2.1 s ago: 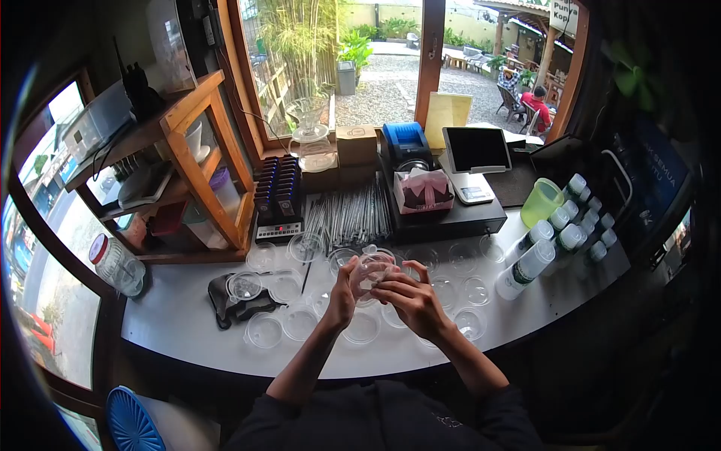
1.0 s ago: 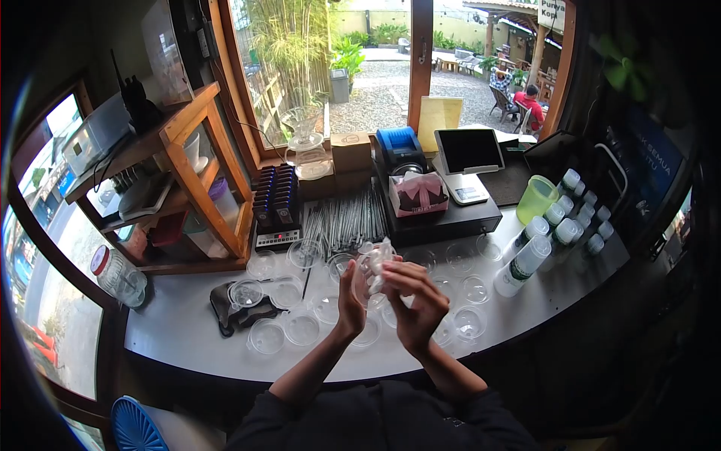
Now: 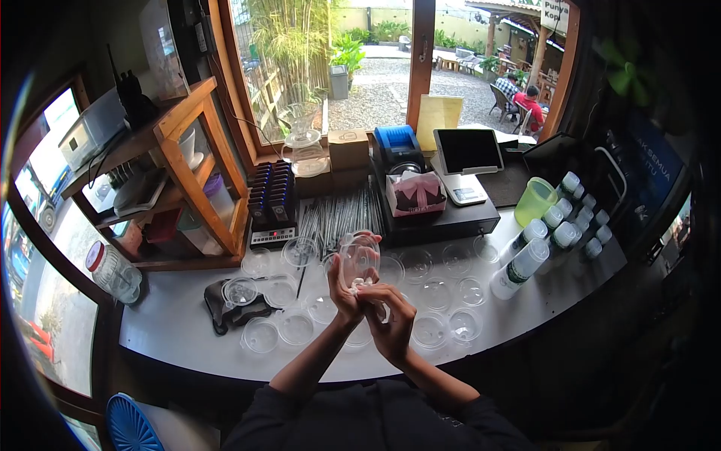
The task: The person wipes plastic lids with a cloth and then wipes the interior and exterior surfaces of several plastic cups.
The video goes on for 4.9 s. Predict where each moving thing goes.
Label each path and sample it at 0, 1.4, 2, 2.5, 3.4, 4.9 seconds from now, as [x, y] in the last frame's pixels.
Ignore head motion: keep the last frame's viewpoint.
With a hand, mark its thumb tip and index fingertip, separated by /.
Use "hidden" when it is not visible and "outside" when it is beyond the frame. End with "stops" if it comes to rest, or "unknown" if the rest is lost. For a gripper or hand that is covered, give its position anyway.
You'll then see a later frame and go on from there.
crumpled white wiping cloth: [365, 289] [377, 263] [376, 282] [368, 286] [375, 281] [396, 239]
clear round plastic lid: [360, 263] [370, 268] [378, 263] [376, 264] [379, 263] [368, 272]
left hand: [330, 255]/[366, 241] [372, 298]/[374, 267] [379, 303]/[375, 264] [368, 304]/[373, 271] [376, 306]/[373, 270] [371, 300]/[366, 262]
right hand: [364, 302]/[364, 294] [380, 288]/[366, 274] [386, 275]/[399, 266] [374, 296]/[377, 276] [381, 286]/[388, 269] [395, 239]/[404, 237]

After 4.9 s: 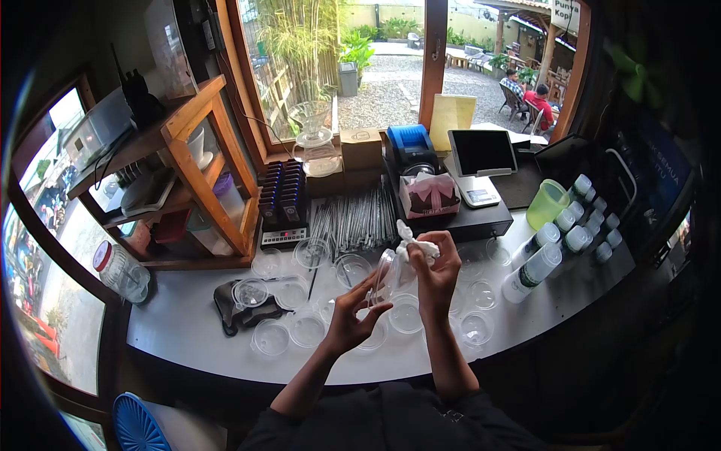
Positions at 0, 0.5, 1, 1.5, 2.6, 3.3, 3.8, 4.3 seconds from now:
crumpled white wiping cloth: [413, 245] [390, 275] [392, 256] [393, 291] [430, 282] [427, 260] [428, 247] [426, 263]
clear round plastic lid: [383, 277] [390, 264] [387, 282] [375, 269] [313, 284] [322, 273] stops
clear round plastic lid: hidden hidden hidden [399, 276] [399, 276] [399, 276] [409, 265] [396, 291]
left hand: [386, 306]/[382, 267] [383, 299]/[387, 269] [389, 308]/[388, 276] [358, 278]/[365, 259] [326, 287]/[326, 272] [346, 288]/[343, 275] [342, 282]/[341, 269] [372, 258]/[413, 269]
right hand: [412, 245]/[421, 243] [395, 291]/[391, 276] [399, 252]/[391, 252] [397, 296]/[397, 281] [425, 280]/[420, 277] [418, 261]/[421, 259] [420, 252]/[424, 242] [411, 269]/[429, 245]

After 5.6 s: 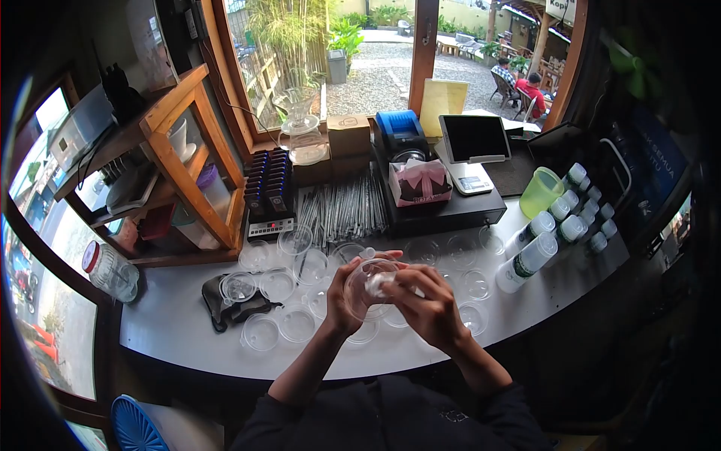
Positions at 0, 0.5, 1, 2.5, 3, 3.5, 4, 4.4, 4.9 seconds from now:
crumpled white wiping cloth: [381, 284] [380, 301] [413, 270] [402, 276] [382, 279] [389, 292] [381, 279] [427, 293] [398, 303]
clear round plastic lid: [372, 288] [378, 284] [379, 293] [386, 286] [397, 284] [393, 287] [400, 286] stops
left hand: [351, 257]/[393, 255] [356, 260]/[389, 250] [362, 273]/[395, 258] [364, 263]/[398, 233] [369, 261]/[405, 246] [362, 268]/[397, 251] [370, 268]/[407, 250] [376, 266]/[411, 249] [370, 269]/[406, 246]
right hand: [397, 301]/[388, 287] [390, 314]/[384, 305] [420, 287]/[419, 276] [400, 298]/[402, 286] [387, 303]/[387, 287] [394, 303]/[395, 295] [391, 307]/[387, 290] [430, 297]/[435, 295] [399, 324]/[393, 309]

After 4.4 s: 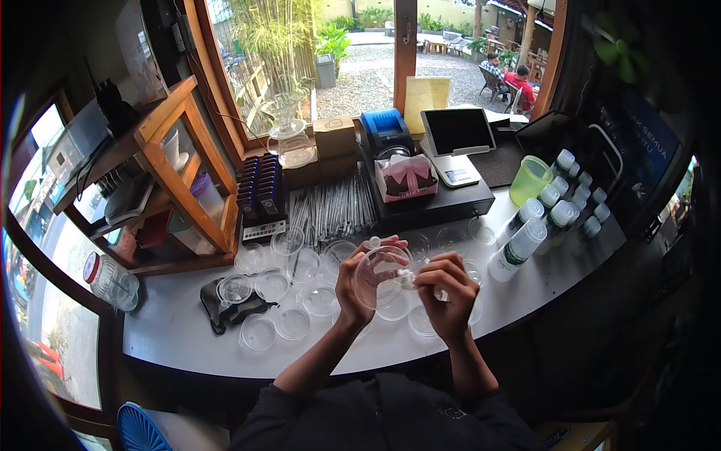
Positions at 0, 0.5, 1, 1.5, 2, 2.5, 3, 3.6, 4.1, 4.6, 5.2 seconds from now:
crumpled white wiping cloth: [410, 280] [383, 292] [395, 286] [410, 281] [397, 301] [410, 263] [388, 273] [407, 258] [420, 248] [400, 254] [420, 255]
clear round plastic lid: [382, 277] [380, 272] [380, 275] [383, 273] [380, 273] [383, 256] [393, 250] [395, 256] [366, 246] [380, 269] [384, 256]
left hand: [358, 256]/[393, 239] [352, 258]/[387, 235] [353, 263]/[386, 236] [356, 268]/[387, 239] [353, 267]/[382, 231] [356, 244]/[373, 246] [363, 256]/[374, 258] [375, 260]/[383, 263] [342, 260]/[352, 265] [374, 271]/[386, 264] [365, 260]/[376, 249]
right hand: [414, 285]/[417, 282] [387, 313]/[379, 298] [402, 305]/[396, 287] [413, 295]/[411, 284] [407, 306]/[397, 301] [415, 274]/[414, 273] [390, 277]/[381, 253] [420, 231]/[410, 213] [427, 227]/[417, 240] [386, 231]/[396, 250] [409, 235]/[404, 251]

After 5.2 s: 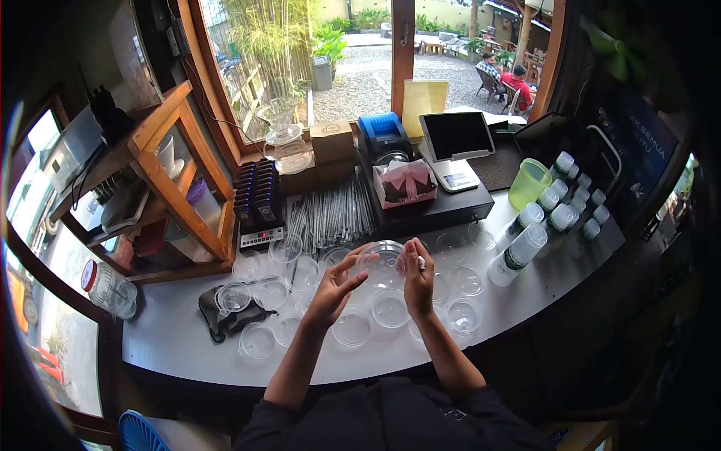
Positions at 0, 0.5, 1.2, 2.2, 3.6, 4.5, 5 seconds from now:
crumpled white wiping cloth: [420, 264] [410, 259] [430, 260] [447, 287] [560, 253] [596, 248] [599, 281]
clear round plastic lid: [384, 265] [373, 264] [369, 257] [387, 265] stops
tall clear cup with green print: [519, 253] [519, 253] [519, 253] hidden [544, 241] [589, 224] [591, 246]
left hand: [365, 271]/[375, 259] [353, 261]/[368, 248] [360, 255]/[364, 246] [407, 277]/[401, 266] [526, 281]/[515, 246] [517, 280]/[501, 265] [519, 279]/[502, 260]
right hand: [409, 244]/[404, 260] [398, 242]/[393, 262] [421, 251]/[416, 249] [435, 284]/[428, 282] [540, 256]/[554, 250] [583, 236]/[594, 241] [573, 272]/[596, 254]

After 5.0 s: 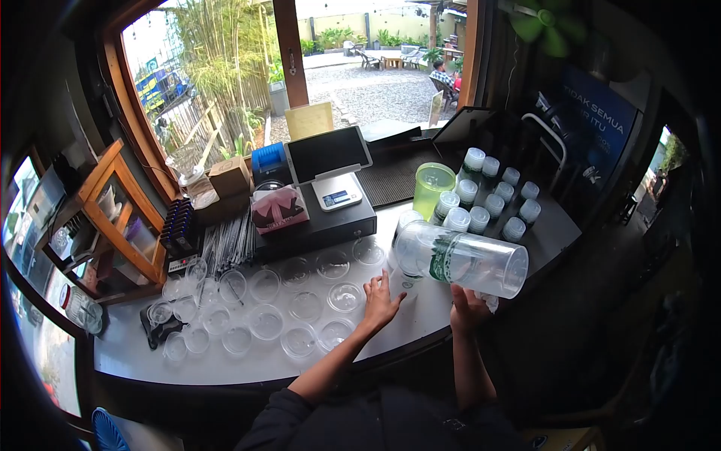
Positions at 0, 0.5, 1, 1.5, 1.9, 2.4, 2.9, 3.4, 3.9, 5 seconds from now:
crumpled white wiping cloth: [487, 300] [457, 301] [417, 300] [332, 296] [366, 281] [408, 259] [395, 318] hidden hidden [430, 327]
tall clear cup with green print: [460, 258] [424, 277] [341, 289] [343, 298] [355, 290] [392, 307] [351, 285] [384, 295] [370, 291] [345, 267]
left hand: [405, 295]/[386, 276] [374, 294]/[382, 290] [325, 269]/[347, 253] [336, 280]/[348, 262] [332, 264]/[356, 250] [384, 283]/[391, 263] [320, 258]/[350, 245] [351, 291]/[376, 260] [328, 271]/[365, 259] [297, 248]/[345, 239]
right hand: [441, 290]/[480, 266] [414, 304]/[450, 264] [408, 314]/[404, 298] [347, 292]/[336, 255] [374, 330]/[364, 305] [410, 303]/[409, 281] [409, 334]/[407, 334] [363, 341]/[382, 287] [377, 335]/[400, 289] [447, 326]/[439, 321]

